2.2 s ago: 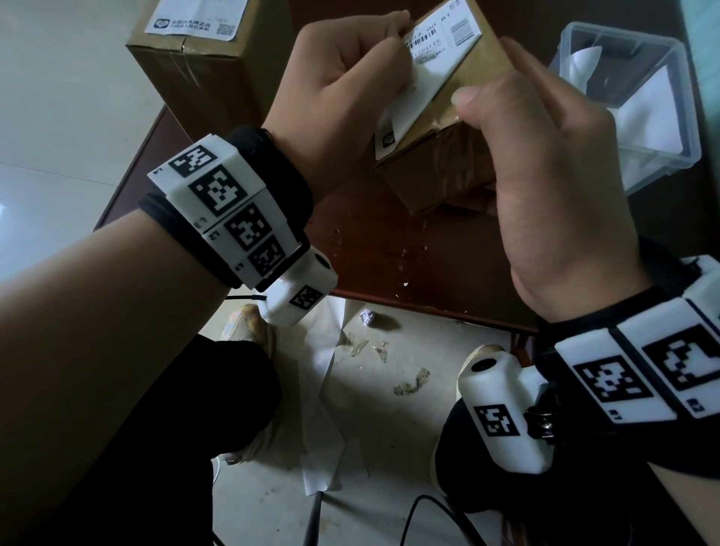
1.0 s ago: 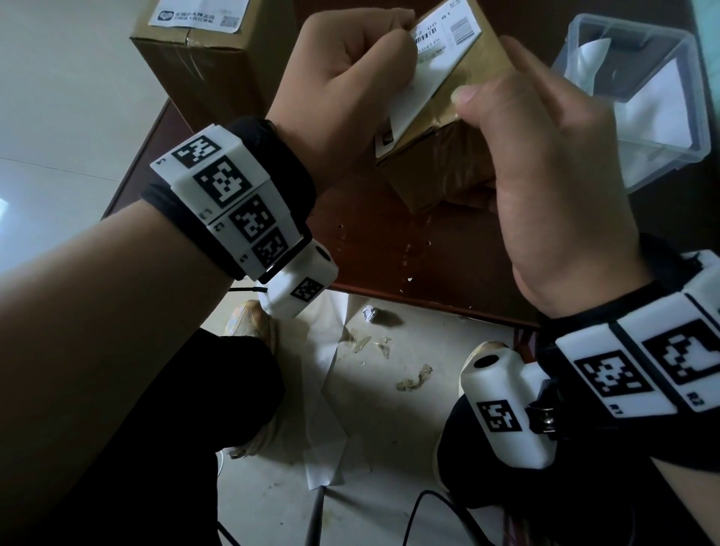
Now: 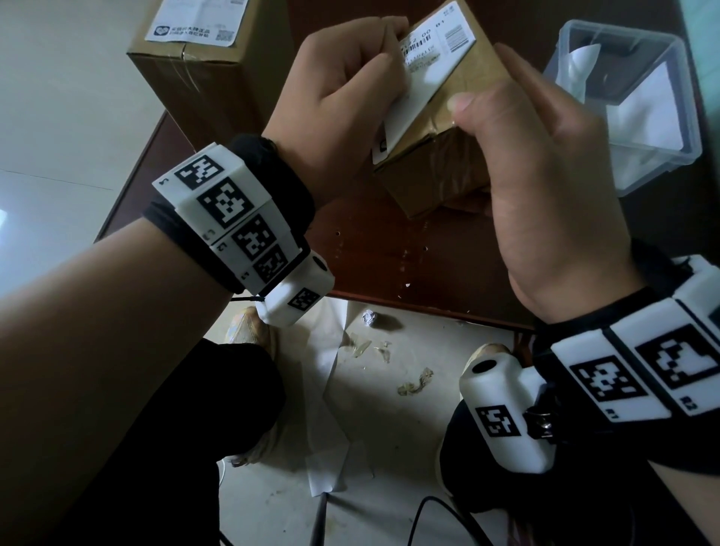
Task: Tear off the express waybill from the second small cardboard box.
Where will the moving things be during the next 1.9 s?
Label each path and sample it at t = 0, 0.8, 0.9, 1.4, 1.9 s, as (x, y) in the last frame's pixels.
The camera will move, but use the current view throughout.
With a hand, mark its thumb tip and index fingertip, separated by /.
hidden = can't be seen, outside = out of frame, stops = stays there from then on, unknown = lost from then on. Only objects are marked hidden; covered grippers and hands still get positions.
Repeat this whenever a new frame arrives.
left hand: (387, 80)/(378, 111) (383, 64)/(368, 112) stops
right hand: (470, 91)/(437, 84) (469, 94)/(430, 84) (467, 95)/(427, 99) (467, 89)/(428, 90) (462, 97)/(433, 99)

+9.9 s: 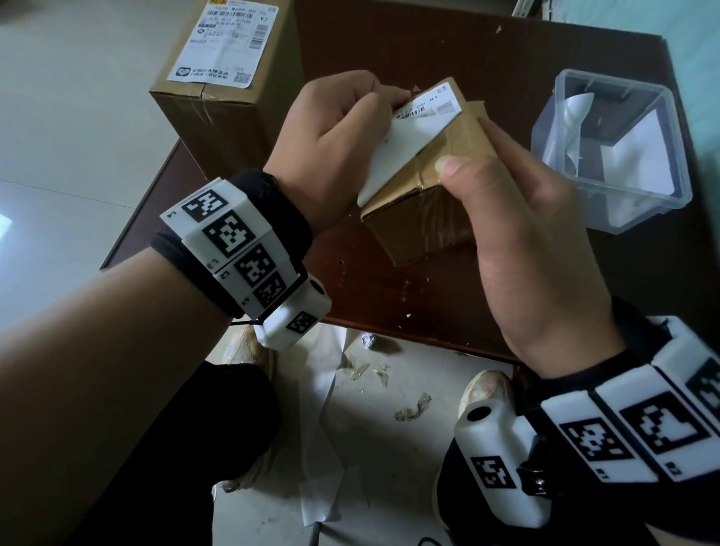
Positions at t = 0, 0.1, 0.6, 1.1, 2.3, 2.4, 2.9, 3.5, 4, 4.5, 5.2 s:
small cardboard box: (429, 177) (429, 177) (430, 189) (425, 252) (459, 272) (458, 264) (441, 275) (437, 288) (436, 303) (432, 308) (429, 307)
white express waybill: (405, 135) (405, 136) (409, 146) (394, 190) (433, 223) (434, 218) (421, 235) (416, 245) (411, 248) (404, 251) (403, 257)
left hand: (376, 103)/(367, 140) (377, 103)/(368, 142) (379, 120)/(382, 148) (354, 157)/(363, 186) (400, 211)/(390, 235) (403, 211)/(399, 234) (413, 213)/(388, 244) (404, 225)/(379, 267) (396, 225)/(369, 260) (388, 228)/(367, 252) (383, 231)/(355, 260)
right hand: (452, 160)/(424, 133) (456, 159)/(424, 133) (452, 162)/(429, 118) (455, 240)/(414, 168) (474, 254)/(496, 166) (471, 248)/(515, 159) (469, 256)/(491, 189) (483, 231)/(463, 192) (477, 234)/(459, 209) (464, 248)/(438, 231) (465, 253)/(426, 272)

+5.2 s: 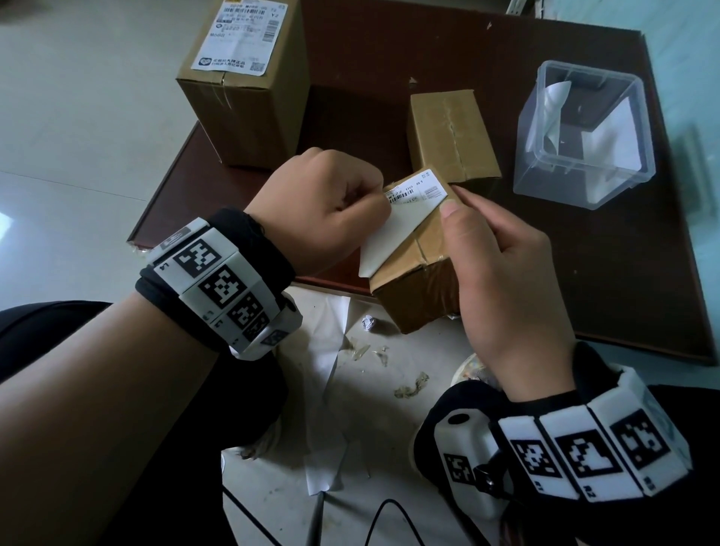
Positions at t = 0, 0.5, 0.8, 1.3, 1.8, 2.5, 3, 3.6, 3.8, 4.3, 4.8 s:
right hand: (449, 206)/(418, 224) (451, 208)/(416, 227) (448, 208)/(416, 230) (441, 209)/(412, 235) (446, 207)/(411, 230) (449, 195)/(425, 255) (465, 194)/(424, 255) (458, 207)/(417, 225) (456, 216)/(434, 261) (460, 212)/(423, 246) (460, 208)/(421, 243)

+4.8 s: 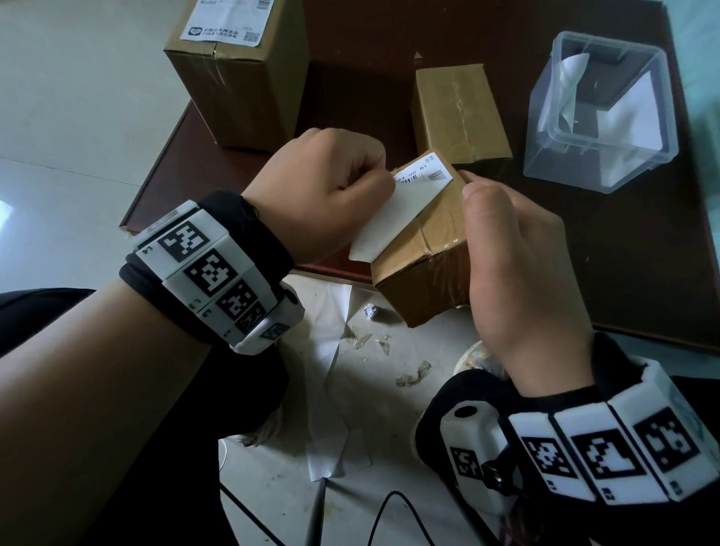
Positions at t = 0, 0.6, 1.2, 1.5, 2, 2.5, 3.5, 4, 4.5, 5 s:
small cardboard box: (428, 239) (430, 236) (433, 232) (434, 233) (434, 237) (436, 236) (439, 233) (440, 228) (446, 224) (428, 226)
white express waybill: (397, 206) (397, 203) (399, 199) (399, 199) (396, 198) (394, 197) (389, 194) (388, 191) (393, 186) (395, 192)
left hand: (383, 168)/(359, 199) (384, 160)/(359, 192) (383, 157)/(359, 192) (380, 156)/(360, 193) (380, 151)/(361, 190) (376, 144)/(354, 183) (366, 139)/(343, 180) (361, 136)/(344, 176) (361, 131)/(342, 171) (361, 162)/(414, 175)
right hand: (472, 188)/(428, 227) (478, 180)/(432, 216) (484, 173)/(455, 226) (486, 171)/(444, 212) (487, 170)/(477, 229) (498, 164)/(460, 203) (496, 169)/(473, 233) (499, 166)/(465, 211) (488, 155)/(461, 203) (470, 187)/(464, 221)

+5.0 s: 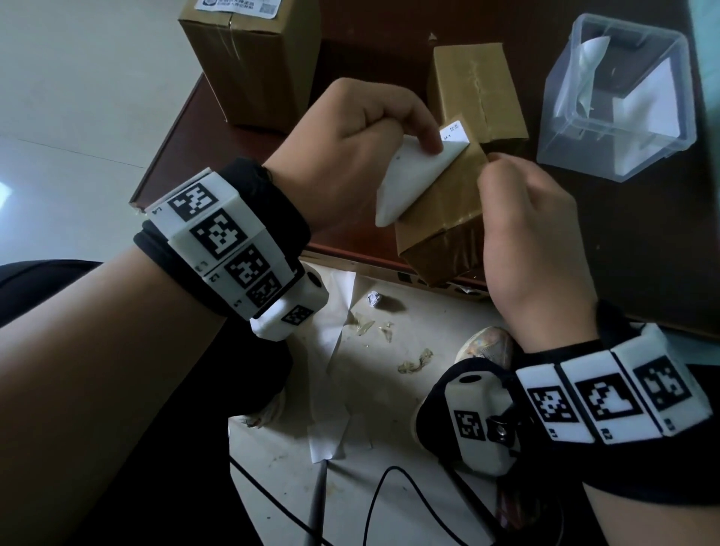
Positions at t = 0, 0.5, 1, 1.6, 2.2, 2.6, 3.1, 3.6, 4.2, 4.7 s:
white express waybill: (413, 170) (401, 183) (401, 190) (396, 195) (396, 198) (395, 197) stops
left hand: (380, 138)/(433, 153) (454, 168)/(414, 160) (428, 179)/(411, 174) (427, 176)/(399, 190) (429, 181)/(385, 204) (434, 183)/(386, 208) (428, 186)/(387, 206) (424, 180)/(391, 192) (421, 180)/(388, 189) (419, 177)/(396, 186)
right hand: (489, 166)/(483, 200) (455, 172)/(475, 137) (449, 178)/(482, 132) (476, 164)/(478, 125) (489, 155)/(461, 180) (491, 157)/(458, 180) (483, 158)/(474, 204) (490, 156)/(488, 223) (493, 155)/(495, 229) (492, 157)/(478, 217)

